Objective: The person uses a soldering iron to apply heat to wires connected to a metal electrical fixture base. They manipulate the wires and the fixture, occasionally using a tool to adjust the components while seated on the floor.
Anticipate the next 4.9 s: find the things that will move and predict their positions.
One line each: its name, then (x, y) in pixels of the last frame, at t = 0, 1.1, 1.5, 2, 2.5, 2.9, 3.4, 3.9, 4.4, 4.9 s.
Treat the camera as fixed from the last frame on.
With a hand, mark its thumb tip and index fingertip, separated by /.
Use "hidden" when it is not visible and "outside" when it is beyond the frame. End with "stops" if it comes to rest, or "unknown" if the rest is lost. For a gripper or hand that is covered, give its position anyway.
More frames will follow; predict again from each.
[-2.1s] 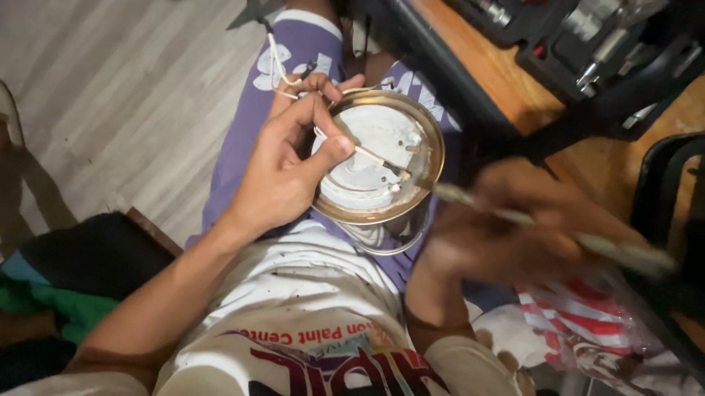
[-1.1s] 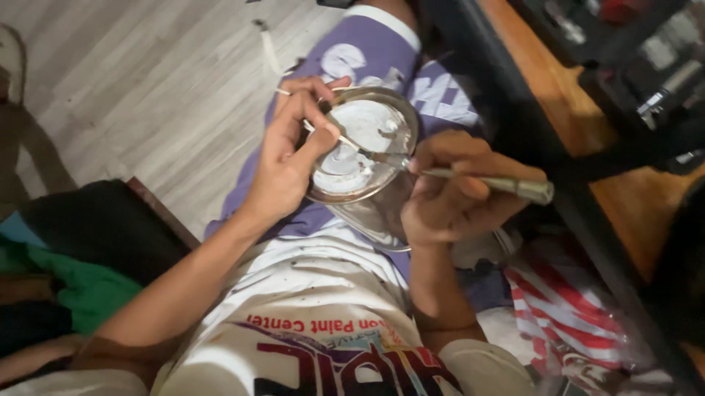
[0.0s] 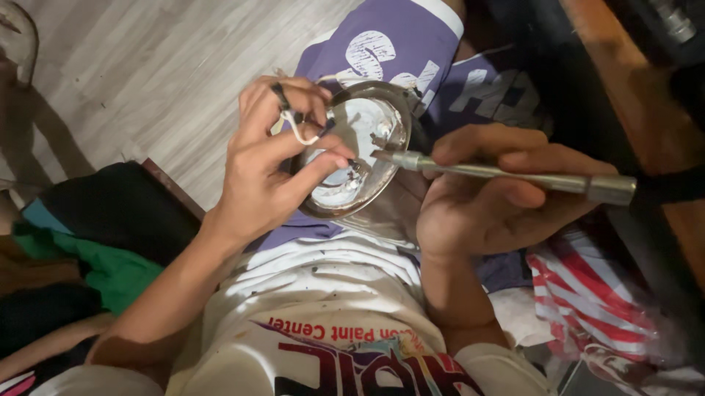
left hand: (353, 166)/(345, 147) (331, 155)/(329, 147) (318, 159)/(318, 151) (319, 165)/(319, 159) (318, 172)/(313, 162) (307, 171)/(300, 160) (314, 182)/(303, 163) stops
right hand: (526, 183)/(545, 148) (460, 200)/(492, 165) (451, 233)/(479, 191) (451, 220)/(487, 181) (443, 212)/(479, 161) (426, 203)/(472, 161) (480, 208)/(477, 174) (459, 212)/(460, 174) (428, 178)/(447, 145) (400, 176)/(411, 147)

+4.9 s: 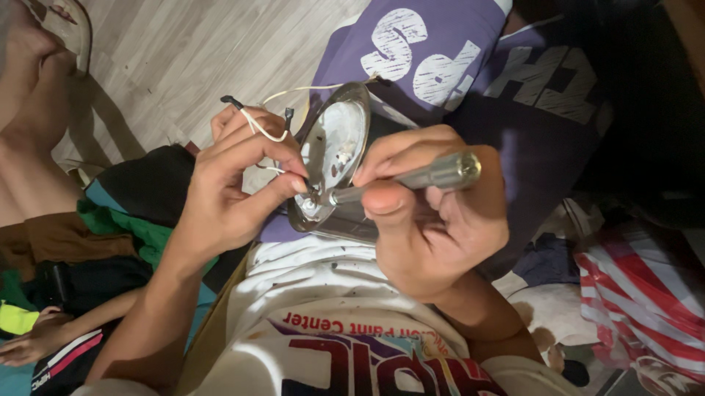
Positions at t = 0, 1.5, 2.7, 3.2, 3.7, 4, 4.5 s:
left hand: (310, 186)/(297, 174) (380, 186)/(378, 172) (432, 173)/(427, 159) (451, 190)/(423, 186) (460, 216)/(442, 208) (448, 216)/(431, 212) (455, 219)/(435, 219)
right hand: (380, 207)/(403, 165) (658, 121)/(679, 81) (574, 350)/(623, 355) (449, 337)/(509, 379) (460, 344)/(507, 361) (436, 325)/(476, 361) (431, 339)/(483, 377)

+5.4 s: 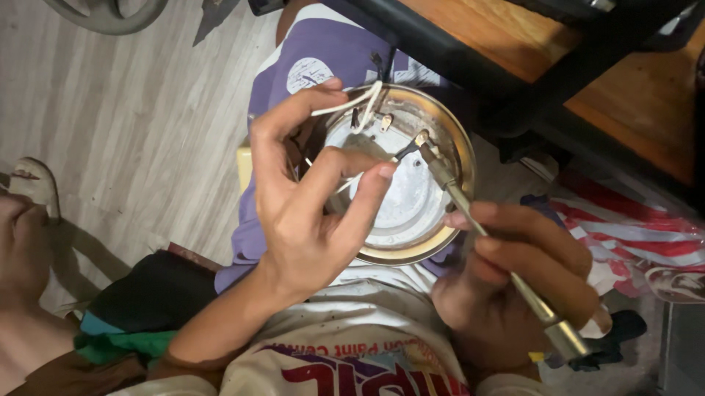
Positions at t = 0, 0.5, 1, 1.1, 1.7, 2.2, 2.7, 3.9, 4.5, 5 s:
left hand: (386, 166)/(373, 170) (396, 165)/(373, 176) (391, 172)/(374, 180) (397, 175)/(371, 183) (375, 169)/(361, 179) (372, 166)/(355, 182) (374, 172)/(361, 184) (380, 163)/(366, 168) (374, 163)/(360, 170) (375, 163)/(359, 177)
right hand: (475, 256)/(512, 247) (535, 236)/(559, 215) (532, 271)/(538, 263) (522, 278)/(527, 243) (485, 259)/(506, 227) (463, 237)/(484, 224) (464, 233)/(491, 220) (474, 206)/(480, 191) (486, 179)/(481, 159) (474, 206)/(486, 171)

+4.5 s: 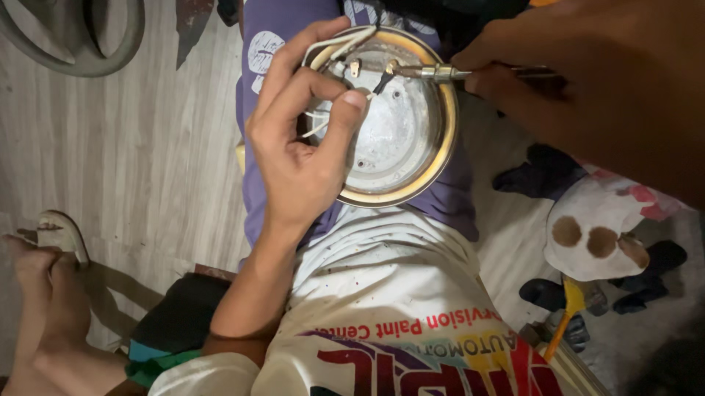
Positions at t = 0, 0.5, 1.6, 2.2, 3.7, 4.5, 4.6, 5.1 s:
left hand: (357, 96)/(347, 109) (358, 96)/(347, 116) (337, 90)/(331, 103) (365, 97)/(351, 115) (367, 92)/(352, 113) (367, 97)/(352, 113) (372, 101)/(358, 119) (381, 131)/(370, 130)
right hand: (471, 79)/(461, 62) (466, 110)/(469, 71) (510, 92)/(514, 59) (482, 100)/(492, 89) (478, 98)/(489, 81) (497, 81)/(503, 66) (482, 96)/(494, 79) (489, 130)/(508, 119)

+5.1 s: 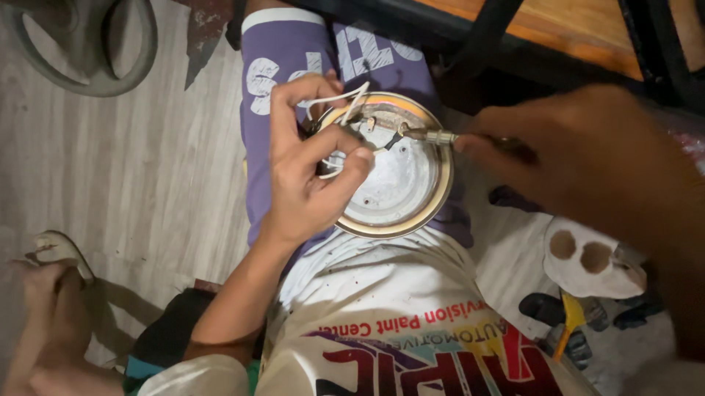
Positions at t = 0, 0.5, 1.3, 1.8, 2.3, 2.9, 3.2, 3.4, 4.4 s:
left hand: (366, 156)/(355, 155) (367, 164)/(358, 166) (355, 183)/(331, 188) (369, 194)/(349, 201) (359, 185)/(339, 193) (349, 175)/(337, 170) (354, 169)/(338, 164) (365, 164)/(344, 159) (368, 157)/(355, 148)
right hand: (462, 159)/(481, 149) (472, 144)/(481, 132) (325, 103)/(322, 123) (326, 99)/(325, 131) (323, 97)/(322, 130) (321, 96)/(332, 130) (330, 101)/(330, 125) (327, 93)/(330, 128) (328, 100)/(327, 127)

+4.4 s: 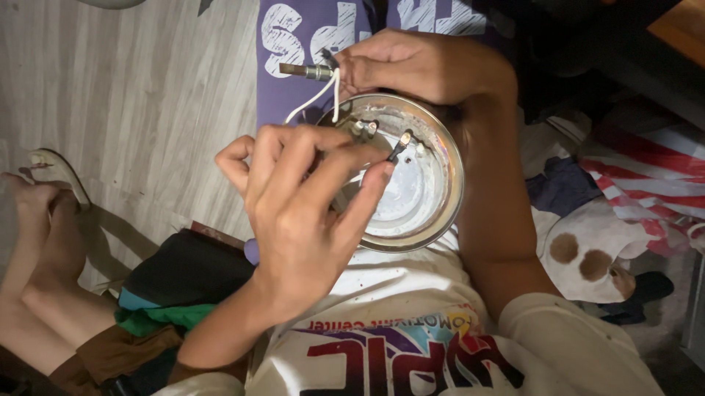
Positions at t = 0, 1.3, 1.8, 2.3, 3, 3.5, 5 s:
left hand: (389, 166)/(374, 155) (392, 186)/(372, 183) (375, 187)/(372, 199) (376, 183)/(372, 178) (345, 169)/(349, 158) (398, 222)/(404, 216) (377, 229)/(377, 223)
right hand: (349, 71)/(342, 101) (339, 63)/(351, 101) (345, 66)/(350, 99) (352, 55)/(338, 65) (343, 52)/(338, 73) (338, 47)/(367, 65) (338, 158)/(365, 165)

